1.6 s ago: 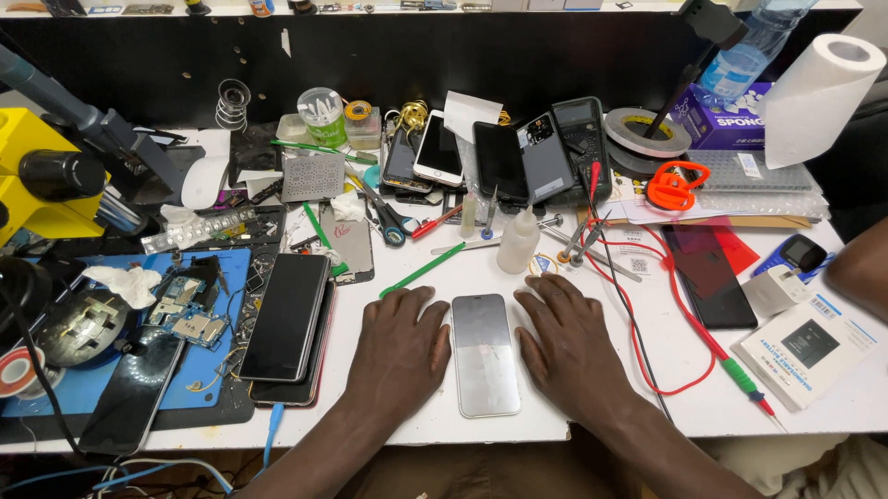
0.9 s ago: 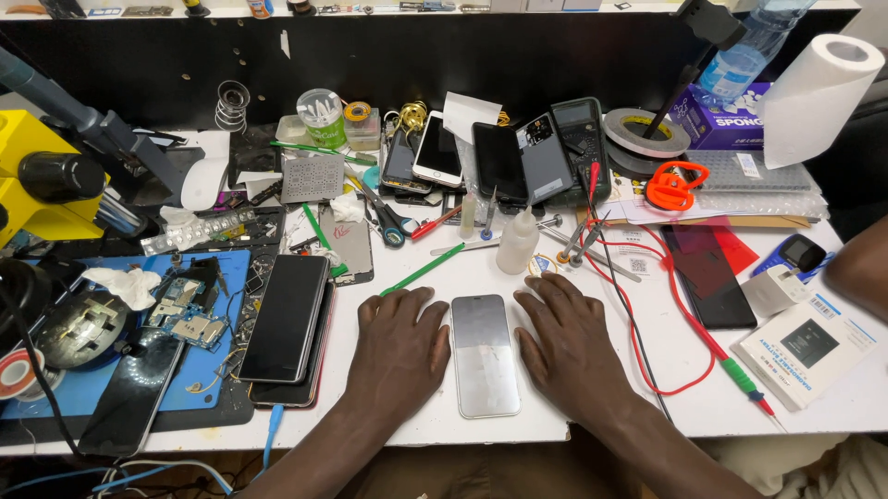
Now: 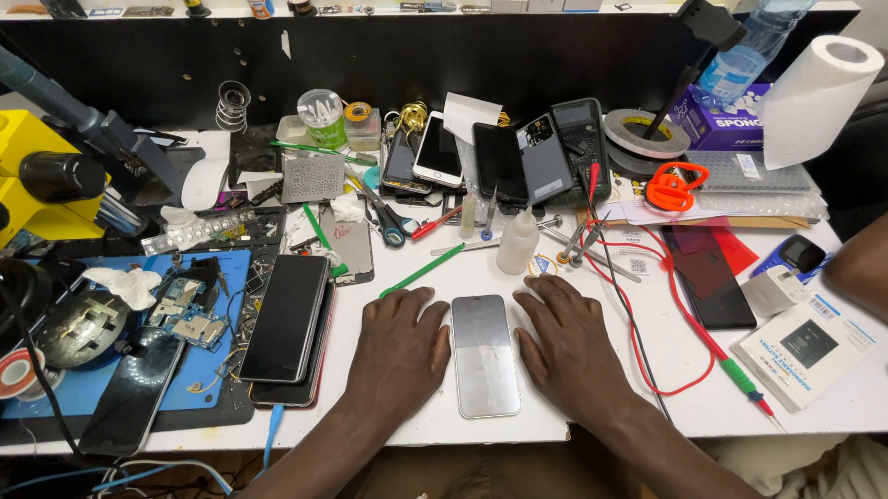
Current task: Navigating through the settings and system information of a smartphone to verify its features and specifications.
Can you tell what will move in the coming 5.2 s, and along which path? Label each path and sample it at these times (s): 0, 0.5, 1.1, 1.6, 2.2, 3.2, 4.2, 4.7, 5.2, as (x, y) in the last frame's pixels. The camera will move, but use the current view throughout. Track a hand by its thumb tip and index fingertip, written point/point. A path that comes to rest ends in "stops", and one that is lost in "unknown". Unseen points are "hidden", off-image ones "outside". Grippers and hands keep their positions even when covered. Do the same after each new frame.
silver-edged iPhone: (486, 356) (486, 356) (486, 356) (486, 356) (486, 356) (486, 356) (469, 329) (468, 320) (470, 320)
left hand: (444, 331)/(446, 307) (445, 331)/(445, 305) (444, 331)/(445, 309) (442, 330)/(445, 309) (444, 330)/(446, 304) (443, 332)/(450, 291) (438, 322)/(419, 262) (430, 304)/(457, 274) (434, 304)/(460, 273)
right hand: (520, 330)/(516, 296) (521, 329)/(517, 297) (518, 332)/(514, 296) (518, 331)/(516, 296) (519, 333)/(520, 293) (514, 410)/(492, 410) (478, 400)/(498, 341) (476, 383)/(495, 324) (487, 369)/(494, 317)

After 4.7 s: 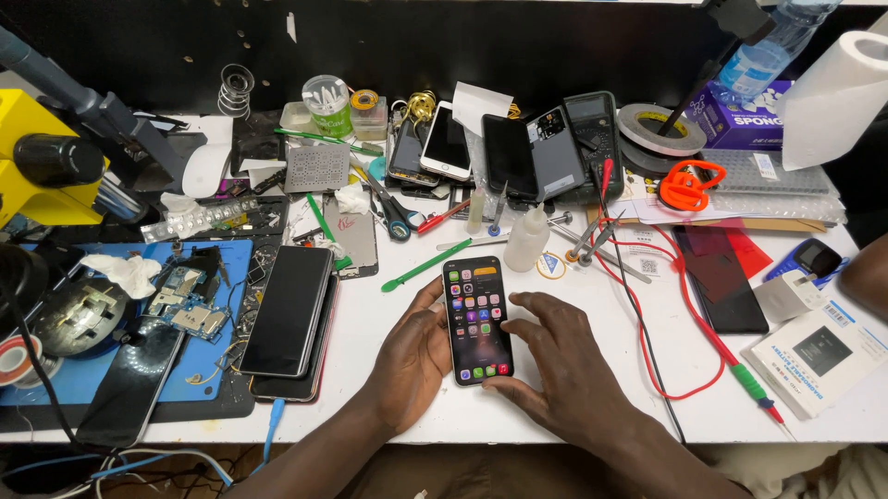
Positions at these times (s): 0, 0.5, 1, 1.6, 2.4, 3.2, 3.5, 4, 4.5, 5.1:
left hand: (439, 304)/(466, 273) (444, 303)/(470, 271) (442, 304)/(463, 268) (424, 291)/(470, 269) (413, 292)/(464, 269) stops
right hand: (483, 385)/(505, 325) (497, 372)/(505, 318) (548, 328)/(536, 328) (721, 317)/(625, 238) (547, 327)/(536, 323) (637, 303)/(558, 354) (561, 310)/(557, 351) (534, 326)/(528, 355) stops

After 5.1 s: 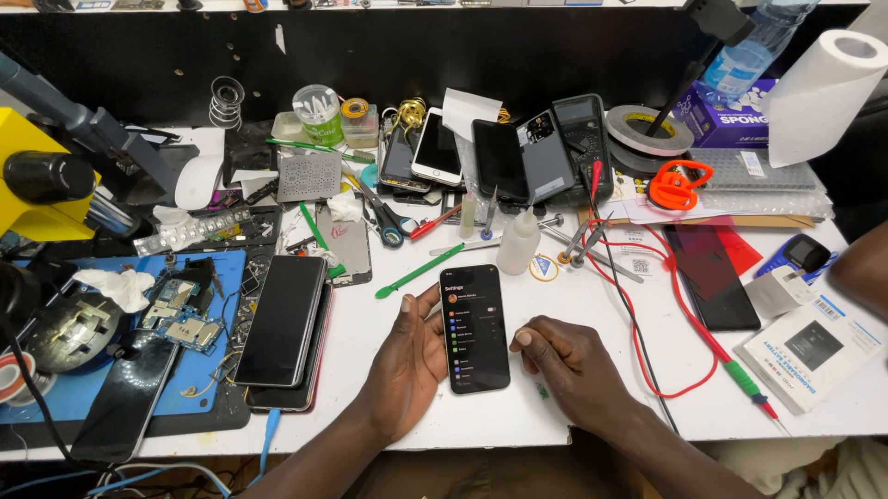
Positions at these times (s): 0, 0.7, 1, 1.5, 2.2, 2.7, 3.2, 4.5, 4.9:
right hand: (524, 334)/(521, 361) (519, 359)/(491, 351) (518, 354)/(493, 337) (521, 355)/(497, 346) (519, 354)/(496, 347) (501, 376)/(491, 373) (502, 374)/(492, 367) (522, 353)/(505, 344) (519, 354)/(504, 345)

